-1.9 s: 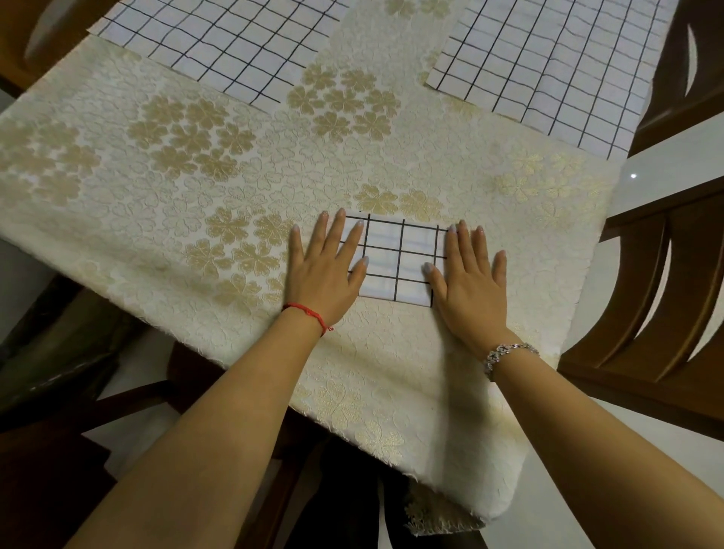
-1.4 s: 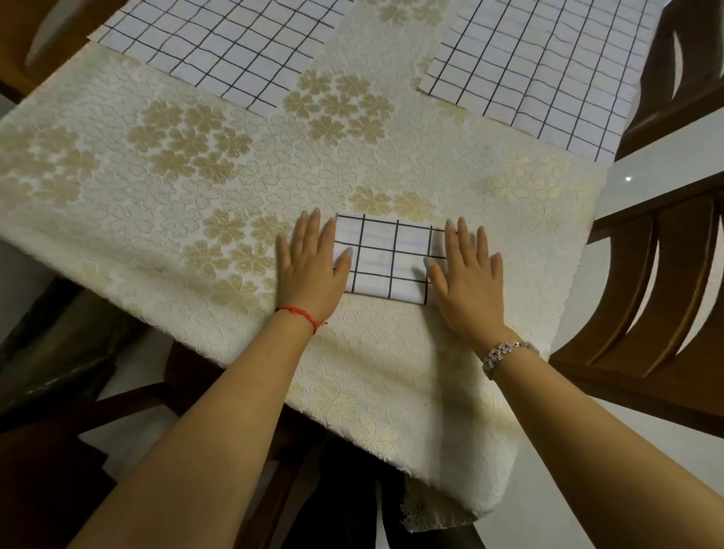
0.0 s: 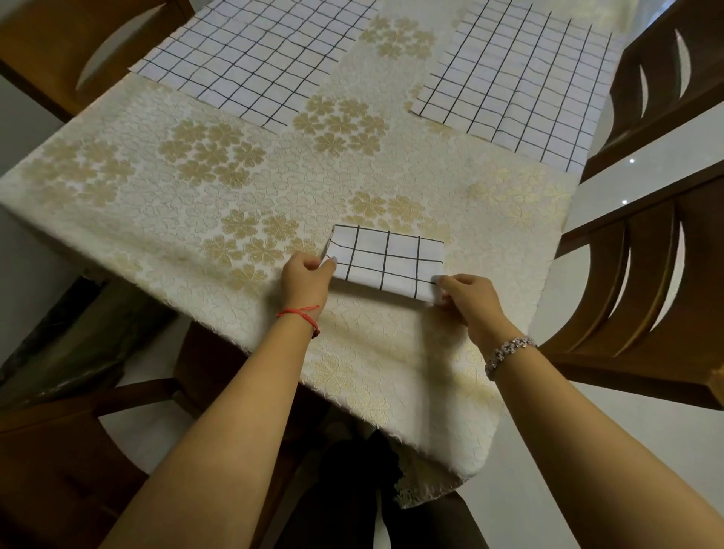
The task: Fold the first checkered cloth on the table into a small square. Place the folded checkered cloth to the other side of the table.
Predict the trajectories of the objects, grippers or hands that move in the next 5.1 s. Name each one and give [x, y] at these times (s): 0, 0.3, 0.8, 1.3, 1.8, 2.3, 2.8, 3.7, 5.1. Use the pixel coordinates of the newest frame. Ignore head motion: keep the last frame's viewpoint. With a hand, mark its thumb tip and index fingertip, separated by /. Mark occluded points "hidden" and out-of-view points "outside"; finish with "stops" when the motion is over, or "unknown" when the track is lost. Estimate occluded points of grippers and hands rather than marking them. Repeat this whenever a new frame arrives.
small folded checkered cloth: [385, 261] [386, 273] [421, 293] [577, 327] outside outside outside outside outside
left hand: [333, 257]/[325, 266] [332, 277]/[326, 259] [369, 274]/[371, 270] [516, 262]/[507, 281] outside outside outside outside outside
right hand: [432, 279]/[437, 291] [435, 291]/[435, 293] [481, 305]/[474, 301] [678, 345]/[660, 352] outside outside outside outside outside

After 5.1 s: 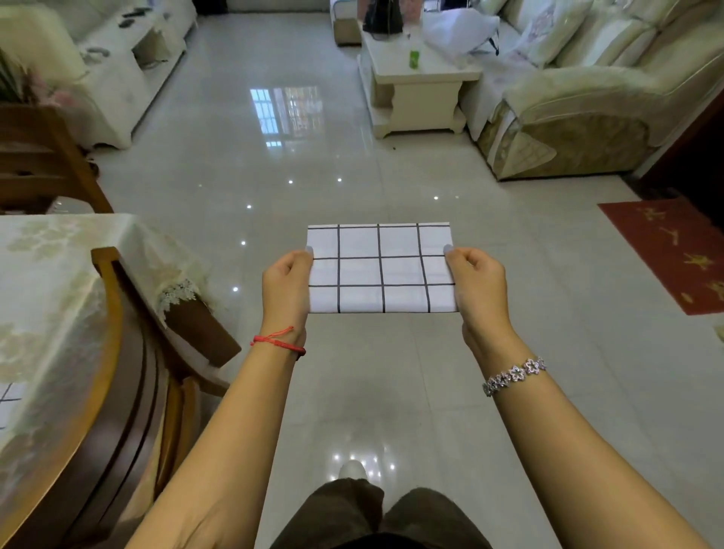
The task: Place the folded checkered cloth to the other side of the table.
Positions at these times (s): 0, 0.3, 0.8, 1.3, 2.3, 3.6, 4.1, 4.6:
small folded checkered cloth: [380, 268] [346, 209] [320, 130] [293, 99] [131, 65] outside outside outside
left hand: [308, 249]/[319, 263] [283, 197]/[293, 204] [271, 124]/[281, 126] [249, 95]/[260, 93] [83, 65]/[92, 60] outside outside outside
right hand: [446, 246]/[437, 261] [397, 185]/[392, 197] [355, 105]/[355, 113] [322, 74]/[321, 81] [150, 41]/[153, 47] outside outside outside

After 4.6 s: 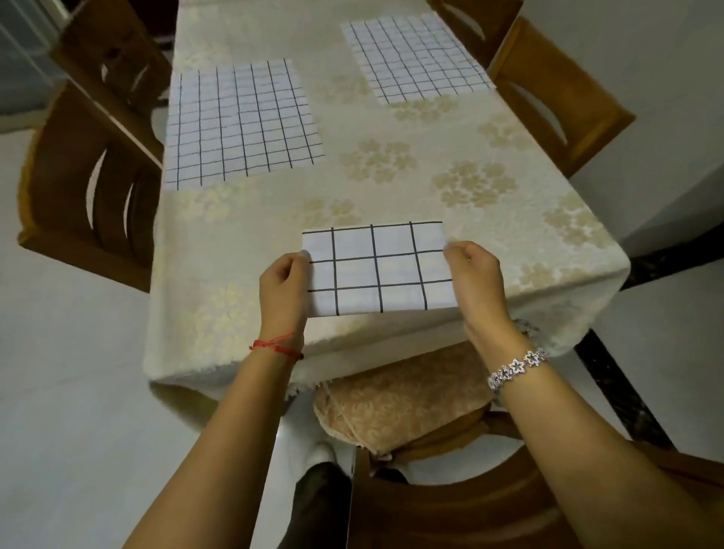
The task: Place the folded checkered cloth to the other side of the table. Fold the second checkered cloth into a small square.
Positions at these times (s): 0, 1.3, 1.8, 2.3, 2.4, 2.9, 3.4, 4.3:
small folded checkered cloth: [377, 268] [341, 244] [341, 246] [338, 247] [338, 247] [338, 247] [338, 247] hidden
left hand: [304, 253]/[316, 270] [291, 235]/[294, 248] [291, 236]/[283, 245] [284, 198]/[283, 198] [287, 189]/[286, 186] [315, 142]/[326, 134] [443, 220]/[460, 210] outside
right hand: [446, 248]/[433, 256] [381, 226]/[384, 230] [384, 230]/[387, 232] [416, 194]/[412, 194] [429, 179]/[423, 177] [578, 136]/[555, 118] outside unknown

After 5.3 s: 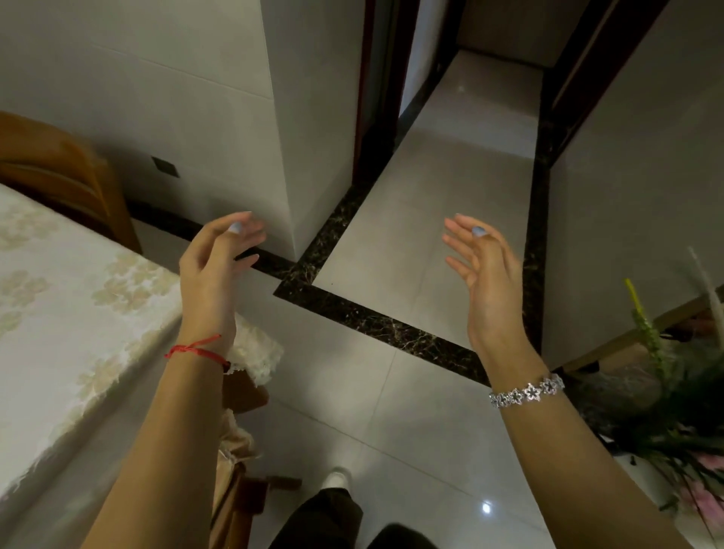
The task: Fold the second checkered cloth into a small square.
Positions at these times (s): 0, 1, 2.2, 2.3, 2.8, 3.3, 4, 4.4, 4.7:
left hand: [236, 226]/[255, 216] [236, 114]/[242, 111] [46, 17]/[50, 18] [29, 11]/[31, 15] outside outside outside outside outside
right hand: [472, 232]/[455, 216] [365, 86]/[350, 79] outside outside outside outside outside outside outside

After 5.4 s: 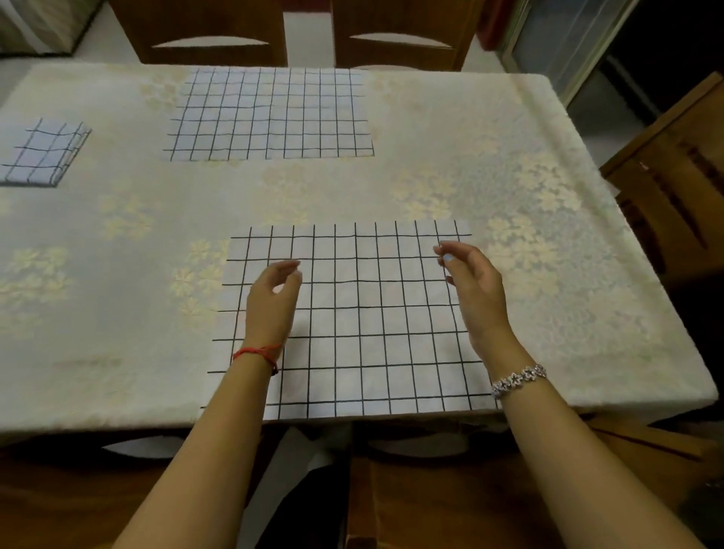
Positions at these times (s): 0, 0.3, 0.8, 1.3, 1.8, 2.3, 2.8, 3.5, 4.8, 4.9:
white checkered cloth: [358, 315] [357, 313] [358, 313] [365, 310] [365, 298] [356, 301] [352, 302] [360, 304] [367, 299] [369, 299]
left hand: [297, 272]/[301, 261] [324, 311]/[302, 299] [349, 311]/[312, 296] [348, 287]/[319, 271] [359, 268]/[338, 249] [291, 281]/[268, 274] [271, 308]/[258, 321] [304, 292]/[281, 278] [276, 274]/[267, 285] [275, 274]/[269, 285]
right hand: [447, 256]/[439, 243] [413, 284]/[406, 266] [411, 297]/[408, 266] [423, 304]/[417, 279] [424, 324]/[414, 301] [428, 289]/[425, 262] [424, 279]/[433, 250] [441, 274]/[449, 250] [459, 272]/[455, 277] [461, 271]/[458, 277]

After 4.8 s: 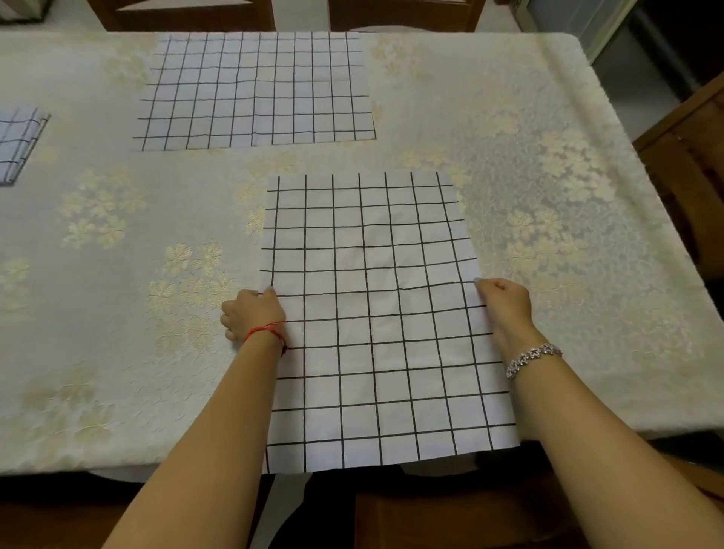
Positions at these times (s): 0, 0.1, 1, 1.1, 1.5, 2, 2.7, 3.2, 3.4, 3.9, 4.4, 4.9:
white checkered cloth: [370, 308] [371, 308] [364, 272] [363, 265] [362, 255] [363, 211] [369, 259] [368, 272] stops
left hand: [265, 286]/[256, 295] [265, 286]/[259, 296] [250, 255]/[254, 269] [253, 253]/[254, 267] [248, 256]/[246, 245] [231, 213]/[240, 163] [261, 298]/[275, 278] [259, 308]/[267, 297] [255, 312]/[263, 296] [347, 312]/[340, 283] [347, 328]/[342, 296] [289, 318]/[273, 292]
right hand: [475, 280]/[471, 286] [478, 279]/[474, 288] [493, 258]/[488, 272] [492, 254]/[487, 268] [483, 259]/[485, 245] [504, 217]/[509, 168] [483, 290]/[480, 270] [487, 313]/[497, 293] [487, 313]/[498, 292] [410, 313]/[410, 280] [402, 341]/[418, 303] [458, 335]/[490, 305]

